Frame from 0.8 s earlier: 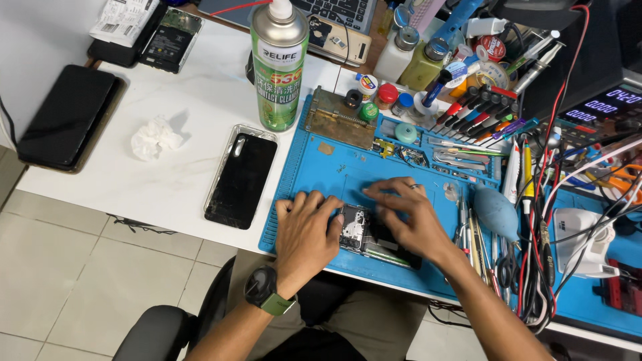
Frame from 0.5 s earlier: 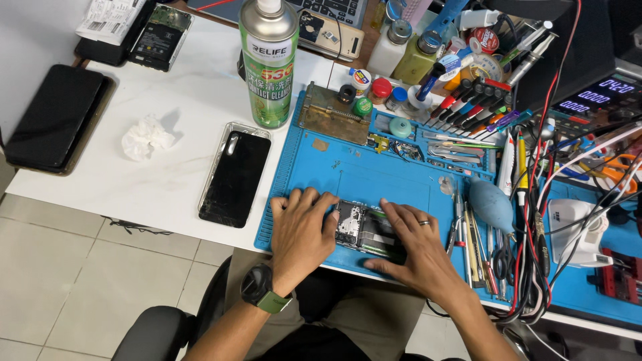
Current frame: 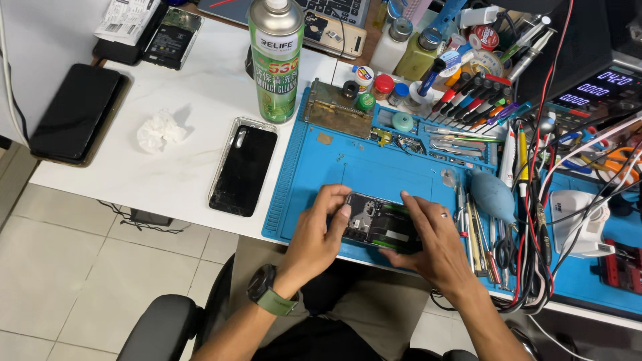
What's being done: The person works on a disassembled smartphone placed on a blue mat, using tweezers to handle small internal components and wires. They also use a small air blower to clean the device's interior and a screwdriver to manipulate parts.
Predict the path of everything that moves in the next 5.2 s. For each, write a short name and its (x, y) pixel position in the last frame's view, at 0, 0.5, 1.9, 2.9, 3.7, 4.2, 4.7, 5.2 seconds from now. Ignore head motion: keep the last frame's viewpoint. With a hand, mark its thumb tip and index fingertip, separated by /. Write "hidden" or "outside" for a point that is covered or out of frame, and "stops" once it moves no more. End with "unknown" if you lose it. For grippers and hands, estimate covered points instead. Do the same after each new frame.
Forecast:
disassembled smartphone: (381, 224) (401, 242) (372, 286) (384, 287) (395, 298) (388, 305) (396, 290) (369, 217)
left hand: (350, 209)/(351, 192) (368, 217)/(367, 202) (387, 240)/(370, 215) (384, 276)/(380, 220) (381, 273)/(384, 247) (378, 265)/(379, 247) (359, 250)/(370, 233) (330, 222)/(332, 212)
right hand: (382, 249)/(404, 194) (402, 231)/(393, 210) (391, 249)/(384, 216) (414, 256)/(419, 229) (427, 271)/(432, 240) (421, 278)/(422, 245) (407, 251)/(399, 222) (372, 245)/(372, 199)

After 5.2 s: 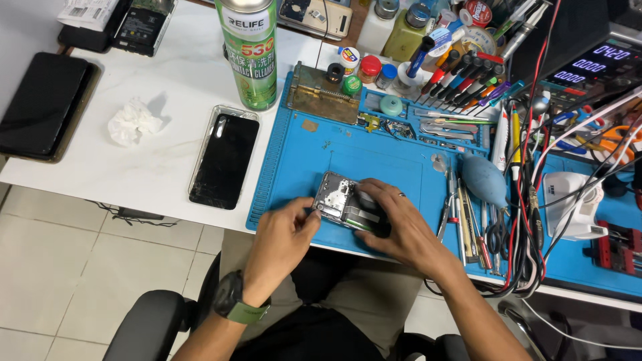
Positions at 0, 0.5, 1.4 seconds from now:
left hand: (315, 212)/(317, 202) (338, 221)/(337, 201) (334, 214)/(335, 192)
right hand: (359, 235)/(358, 188) (359, 228)/(346, 200) (354, 210)/(347, 188)

